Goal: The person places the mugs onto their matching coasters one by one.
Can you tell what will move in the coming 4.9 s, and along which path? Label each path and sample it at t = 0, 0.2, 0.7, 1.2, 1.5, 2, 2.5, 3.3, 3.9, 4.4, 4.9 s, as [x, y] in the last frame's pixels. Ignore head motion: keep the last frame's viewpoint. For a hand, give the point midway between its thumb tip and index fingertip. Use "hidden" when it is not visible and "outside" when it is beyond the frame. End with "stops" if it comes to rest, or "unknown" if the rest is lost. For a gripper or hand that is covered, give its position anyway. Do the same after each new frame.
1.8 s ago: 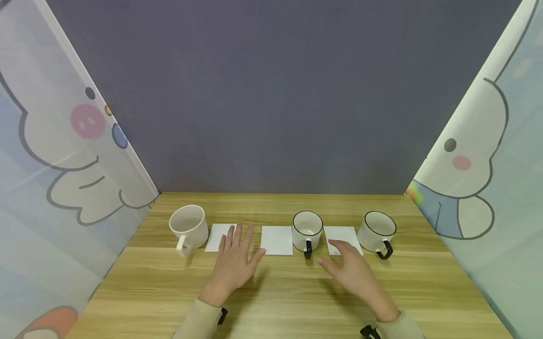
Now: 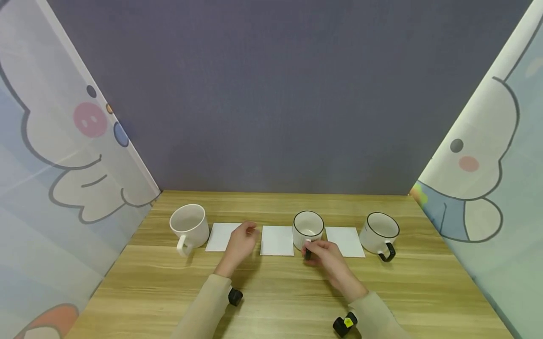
white mug with black rim and handle: [308, 232] [308, 231] [308, 231] [308, 231] [308, 231] [307, 231] [303, 228] [299, 222] [293, 223] [286, 225] [281, 228]
left hand: [255, 231] [256, 232] [261, 237] [262, 241] stops
right hand: [304, 252] [304, 252] [304, 252] [304, 251] [304, 251] [302, 251] [299, 250] [294, 243] [287, 241] [280, 243] [274, 246]

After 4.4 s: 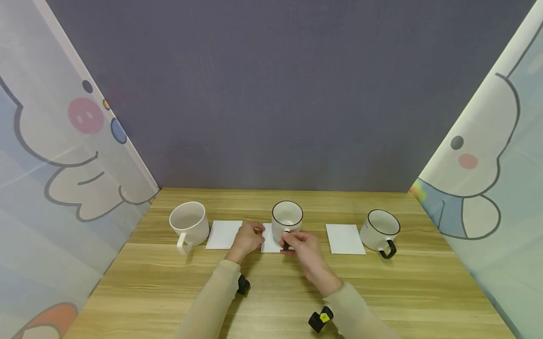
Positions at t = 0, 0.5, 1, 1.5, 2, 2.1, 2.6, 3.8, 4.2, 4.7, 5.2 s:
right hand: [281, 240] [275, 244] [271, 244] [271, 245] [272, 246] [272, 246] [283, 249] [340, 226] [365, 223] [392, 229] [400, 241]

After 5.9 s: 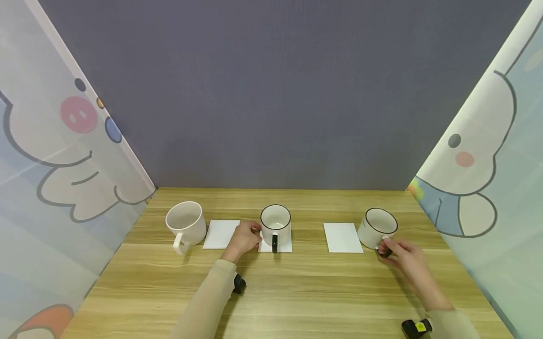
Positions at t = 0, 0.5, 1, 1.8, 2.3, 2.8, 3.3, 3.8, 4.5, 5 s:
left hand: [259, 238] [259, 238] [256, 231] [264, 205] [281, 193] [309, 192] [327, 216] [326, 227] [327, 238] [331, 242]

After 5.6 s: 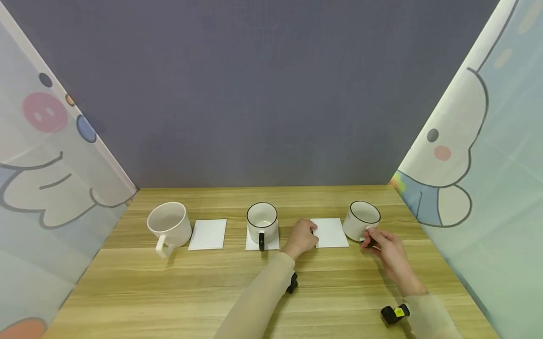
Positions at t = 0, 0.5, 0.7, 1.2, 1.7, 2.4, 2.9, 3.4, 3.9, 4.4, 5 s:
white mug with black rim and handle: [361, 221] [361, 218] [361, 217] [356, 214] [344, 216] [335, 219] stops
left hand: [317, 238] [318, 238] [317, 238] [318, 238] [318, 237] [317, 238] [317, 238] [315, 243] [315, 235] [319, 228] [314, 223]
right hand: [369, 238] [370, 234] [369, 232] [364, 231] [351, 232] [341, 235] [337, 237] stops

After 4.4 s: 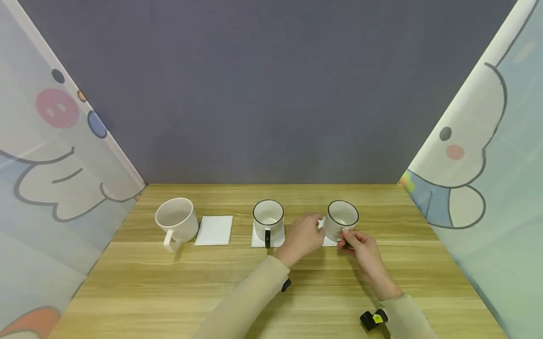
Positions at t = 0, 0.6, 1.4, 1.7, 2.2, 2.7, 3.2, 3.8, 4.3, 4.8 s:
left hand: [325, 227] [321, 223] [276, 210] [257, 206] [219, 198] [188, 199] [168, 207] [155, 221] [152, 232] [160, 238]

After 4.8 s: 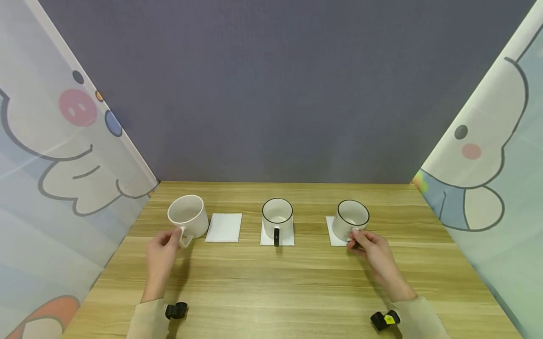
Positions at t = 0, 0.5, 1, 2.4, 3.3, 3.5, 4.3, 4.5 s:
right hand: [354, 238] [353, 238] [355, 238] [321, 220] [276, 207] [266, 203] [240, 207] [233, 210]

